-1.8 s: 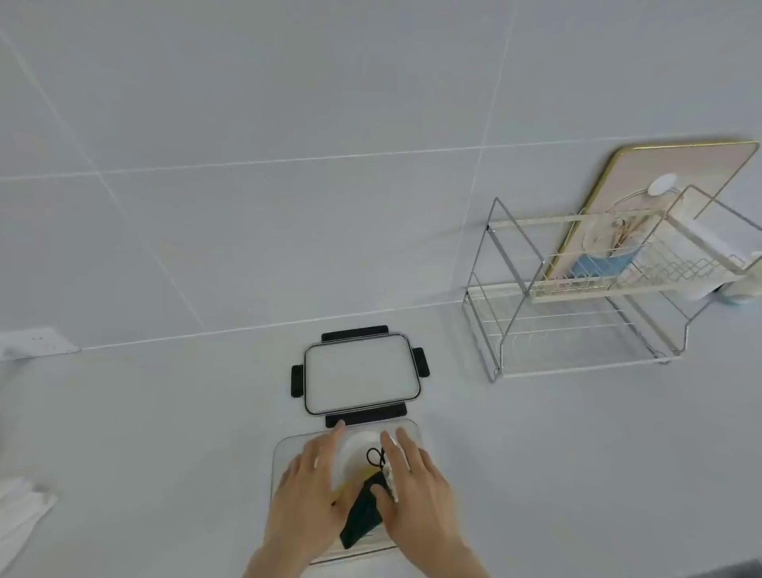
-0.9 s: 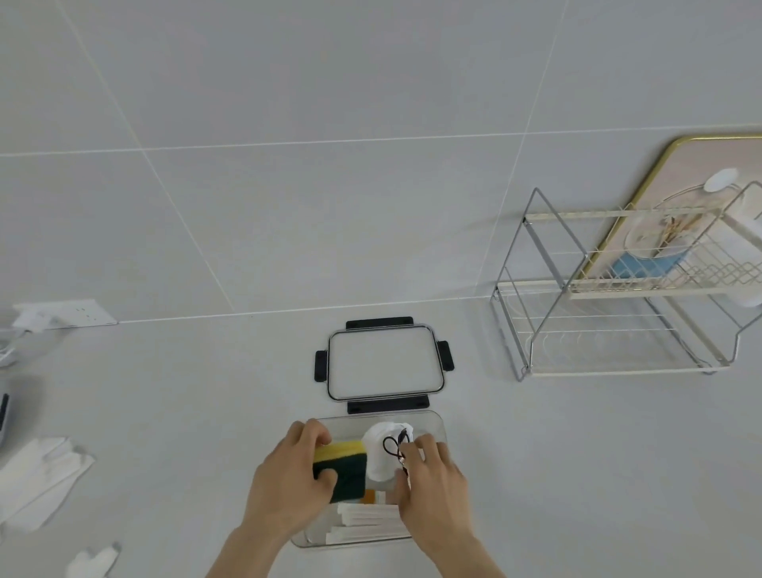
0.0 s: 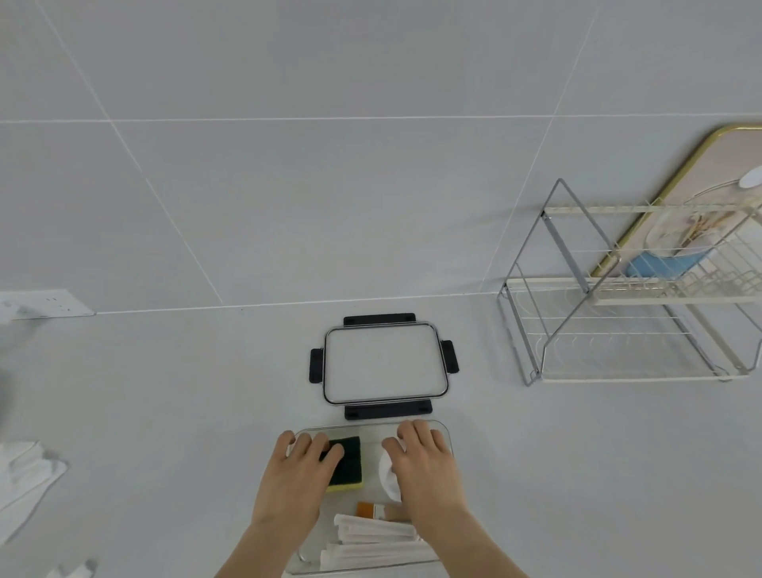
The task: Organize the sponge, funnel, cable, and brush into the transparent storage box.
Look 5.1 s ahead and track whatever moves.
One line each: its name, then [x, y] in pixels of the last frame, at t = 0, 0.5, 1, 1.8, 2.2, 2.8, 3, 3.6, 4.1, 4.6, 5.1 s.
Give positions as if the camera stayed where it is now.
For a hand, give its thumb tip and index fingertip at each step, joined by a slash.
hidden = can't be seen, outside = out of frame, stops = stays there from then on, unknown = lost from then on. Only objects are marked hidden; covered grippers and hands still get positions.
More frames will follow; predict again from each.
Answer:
white collapsible funnel: [399, 470] [395, 455] [395, 446] [333, 435] [317, 426] [302, 431] [302, 430] [373, 443] [418, 464] stops
black cable: [412, 475] [412, 475] [412, 475] [388, 457] [388, 456] [306, 524] [306, 525] [326, 521] stops
coiled white cable: hidden [425, 519] [425, 519] [396, 482] [396, 480] [310, 552] [340, 544] stops
left hand: [289, 526]/[323, 473] [319, 521]/[337, 466] [396, 450]/[387, 430] [326, 430]/[313, 425] [311, 420]/[296, 416] [294, 426]/[283, 423] [294, 426]/[283, 422] [366, 435]/[342, 420] [411, 458]/[389, 453] [418, 472]/[395, 448] [416, 465]/[405, 444]
right hand: [415, 515]/[397, 465] [433, 476]/[403, 440] [407, 443]/[401, 415] [401, 495]/[406, 463] [402, 490]/[402, 453] [324, 541]/[316, 502] [339, 529]/[321, 500] [439, 446]/[437, 435] [452, 460]/[444, 456] stops

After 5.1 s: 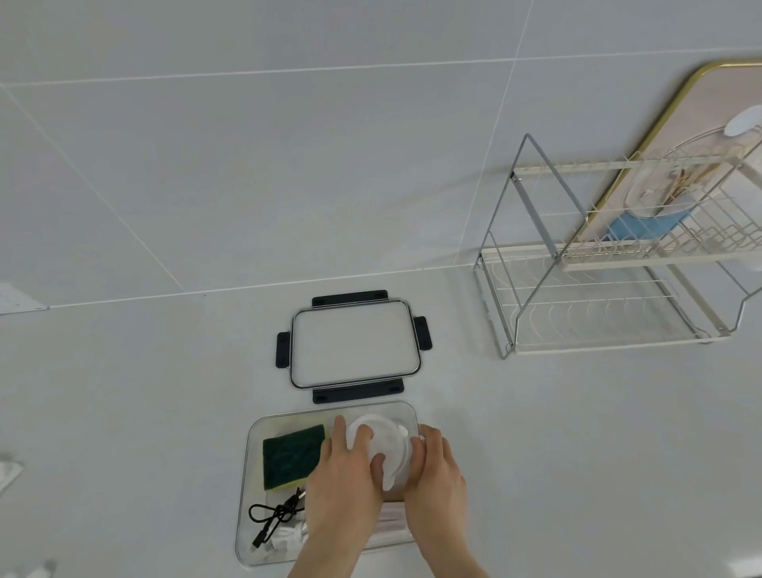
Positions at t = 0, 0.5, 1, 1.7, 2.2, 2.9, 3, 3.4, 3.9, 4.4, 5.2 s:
black cable: [279, 514] [279, 514] [279, 514] [279, 514] [279, 514] [279, 514] [286, 514] [289, 508] [292, 501] [295, 495] [298, 492]
coiled white cable: [288, 535] [288, 535] [288, 535] [288, 535] [288, 535] [288, 535] [288, 535] [311, 532] [297, 513] [299, 515] [303, 510]
left hand: [380, 448]/[370, 427] [284, 532]/[301, 463] [325, 513]/[364, 464] [373, 515]/[361, 478] [388, 511]/[377, 464] [307, 495]/[310, 468] [283, 520]/[293, 494] [277, 528]/[299, 504] [252, 557]/[274, 527] [245, 554]/[274, 530] [250, 542]/[275, 526]
right hand: [419, 442]/[414, 435] [418, 444]/[416, 436] [416, 447]/[415, 434] [418, 441]/[416, 439] [413, 453]/[418, 442] [414, 444]/[422, 429] [384, 460]/[382, 450] [347, 514]/[323, 504] [305, 531]/[287, 549] [304, 543]/[295, 557] [274, 555]/[287, 562]

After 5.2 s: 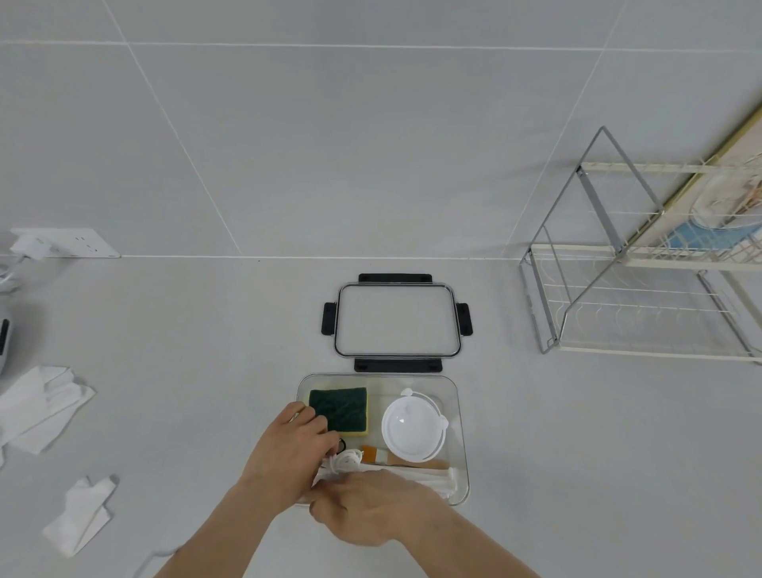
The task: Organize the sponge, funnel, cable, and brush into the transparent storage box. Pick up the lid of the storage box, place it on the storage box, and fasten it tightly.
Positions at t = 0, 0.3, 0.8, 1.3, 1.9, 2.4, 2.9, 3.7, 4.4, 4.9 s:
black cable: [339, 446] [340, 447] hidden hidden [320, 460] [327, 448] [327, 448] [327, 448] [327, 448] [343, 441]
clear lid with black latches: [396, 319] [396, 319] [396, 319] [396, 319] [396, 319] [396, 319] [396, 319] [397, 321] [395, 288] [415, 332]
bundle of white wrapped straws: [406, 479] [407, 480] [378, 486] [379, 484] [398, 484] [406, 471] stops
left hand: [293, 483]/[317, 473] [291, 494]/[317, 477] [320, 493]/[331, 470] [316, 470]/[333, 449] [309, 418]/[298, 407] [307, 388]/[306, 398] [306, 318]/[300, 322] [340, 313]/[334, 314] [294, 278]/[304, 275] [344, 448]/[335, 443]
right hand: [320, 494]/[326, 506] [332, 500]/[327, 502] [388, 480]/[377, 479] [383, 481]/[391, 498] [440, 431]/[460, 402] [459, 404]/[463, 393] [469, 330]/[471, 327] [472, 331]/[466, 322] [481, 293]/[472, 292] [503, 343]/[492, 341]

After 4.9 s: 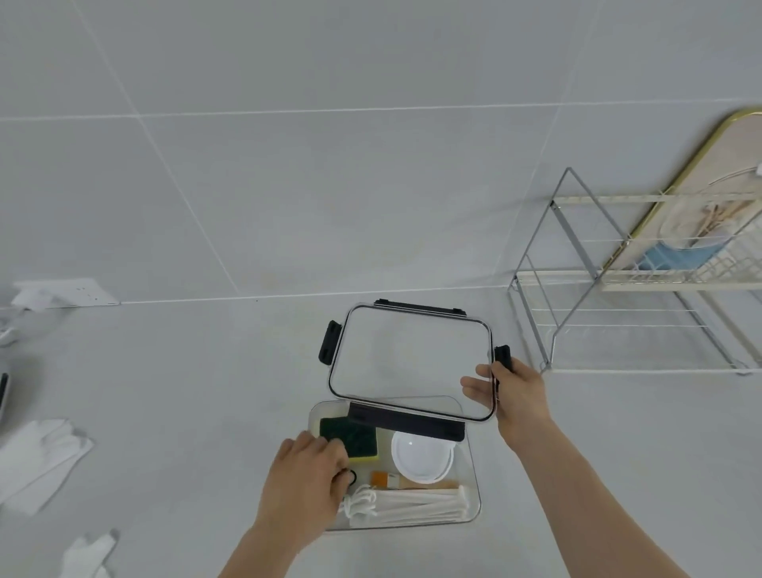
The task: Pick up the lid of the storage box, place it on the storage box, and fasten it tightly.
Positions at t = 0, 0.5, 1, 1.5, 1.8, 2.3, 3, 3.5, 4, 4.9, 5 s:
clear lid with black latches: [412, 364] [410, 376] [408, 376] [387, 356] [382, 336] [389, 417] [386, 469] [388, 472] [388, 464] [390, 457] [389, 456]
left hand: [349, 485]/[340, 481] [338, 471]/[347, 458] [334, 481]/[352, 464] [311, 361]/[302, 354] [295, 351]/[303, 336] [284, 413]/[302, 411] [297, 456]/[298, 436] [298, 459]/[297, 441] [296, 449]/[293, 434] [305, 435]/[308, 441] [305, 435]/[307, 438]
right hand: [496, 370]/[486, 368] [491, 383]/[483, 379] [489, 379]/[479, 376] [473, 349]/[460, 348] [484, 331]/[468, 319] [496, 385]/[479, 385] [478, 452]/[477, 439] [483, 455]/[479, 446] [482, 445]/[481, 435] [471, 443]/[473, 447] [471, 441]/[468, 435]

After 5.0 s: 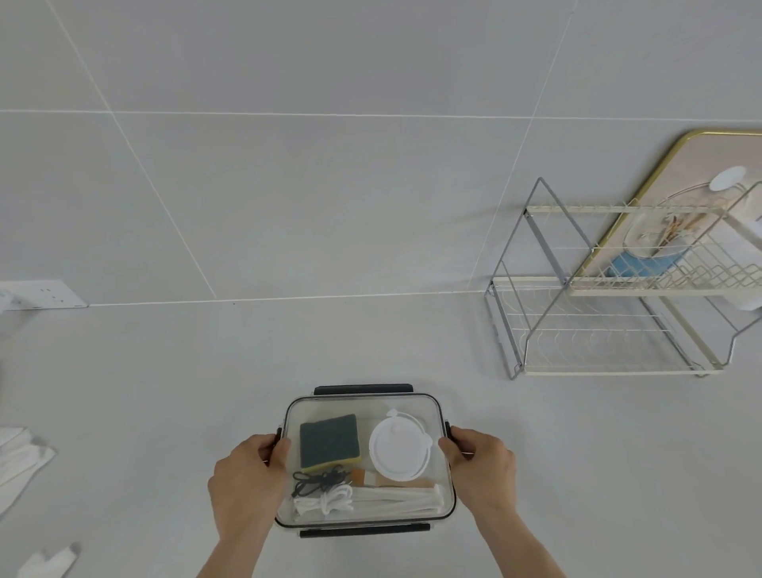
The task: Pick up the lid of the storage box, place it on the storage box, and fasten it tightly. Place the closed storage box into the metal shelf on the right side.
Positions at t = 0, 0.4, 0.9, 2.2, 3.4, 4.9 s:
green and yellow sponge: [329, 443] [329, 443] [329, 443] hidden [333, 421] [613, 325]
white collapsible funnel: [399, 447] [399, 447] [399, 447] [399, 447] [405, 423] [606, 347]
black cable: [319, 481] [319, 481] [319, 481] [319, 481] [328, 454] [538, 372]
coiled white cable: [330, 501] [330, 501] [330, 501] [330, 501] [340, 470] [548, 386]
transparent storage box: [366, 466] [366, 466] [366, 466] [366, 466] [368, 435] [568, 359]
clear lid with black latches: [366, 459] [367, 459] [367, 446] [369, 431] [368, 432] [641, 336]
bundle of white wrapped straws: [389, 502] [389, 502] [389, 502] [389, 502] [392, 476] [644, 377]
left hand: [281, 440]/[283, 443] [278, 443]/[276, 443] [292, 423]/[299, 438] [356, 369]/[361, 372] [311, 441]/[292, 422] [605, 352]/[571, 333]
right hand: [446, 443]/[444, 437] [445, 443]/[448, 432] [441, 426]/[445, 414] [351, 506]/[356, 413] [427, 440]/[443, 411] [704, 338]/[704, 321]

